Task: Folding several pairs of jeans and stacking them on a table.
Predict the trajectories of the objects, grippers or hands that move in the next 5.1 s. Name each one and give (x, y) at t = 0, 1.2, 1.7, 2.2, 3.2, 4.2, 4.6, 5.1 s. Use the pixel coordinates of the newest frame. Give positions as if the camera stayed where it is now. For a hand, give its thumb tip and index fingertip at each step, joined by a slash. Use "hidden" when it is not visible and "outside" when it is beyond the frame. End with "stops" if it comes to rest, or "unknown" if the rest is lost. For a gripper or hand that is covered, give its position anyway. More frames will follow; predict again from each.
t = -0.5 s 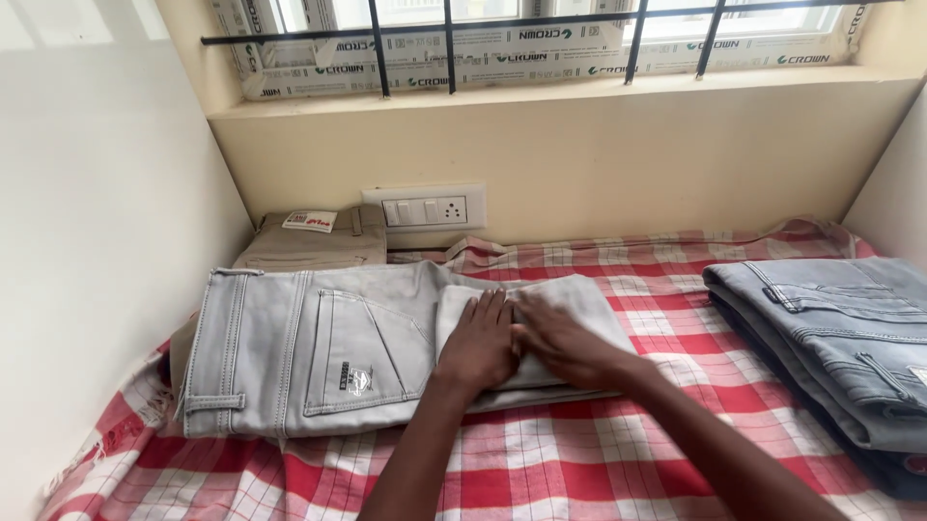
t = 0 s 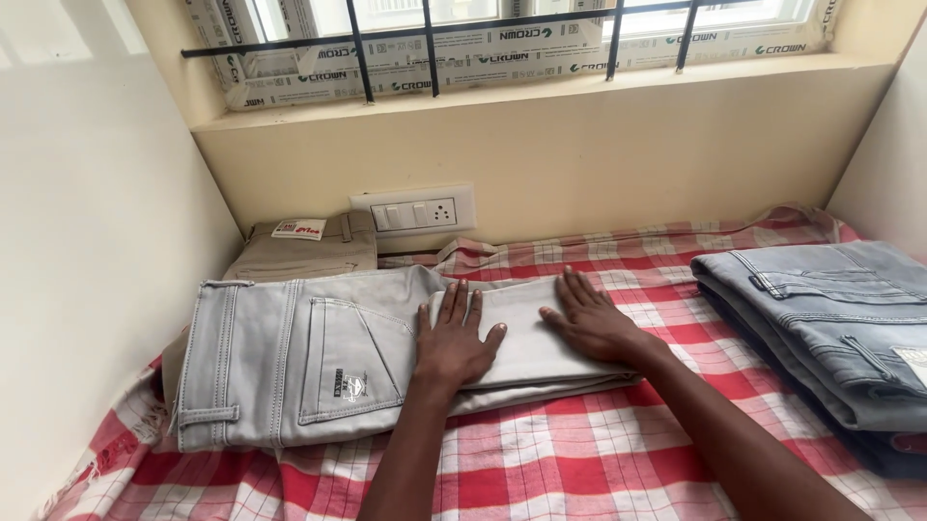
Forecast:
light grey jeans: (406, 355) (401, 356) (482, 352) (557, 349) (499, 342) (496, 364) (501, 359) (492, 354)
left hand: (501, 327)/(476, 291) (477, 322)/(447, 287) (524, 303)/(497, 264) (588, 339)/(577, 296) (427, 309)/(413, 265) (490, 335)/(467, 296) (469, 338)/(457, 300) (457, 336)/(440, 294)
right hand: (543, 314)/(559, 275) (569, 306)/(587, 325) (653, 231)/(655, 241) (720, 227)/(726, 228) (494, 396)/(477, 326) (507, 325)/(511, 287) (551, 306)/(579, 290) (529, 318)/(521, 316)

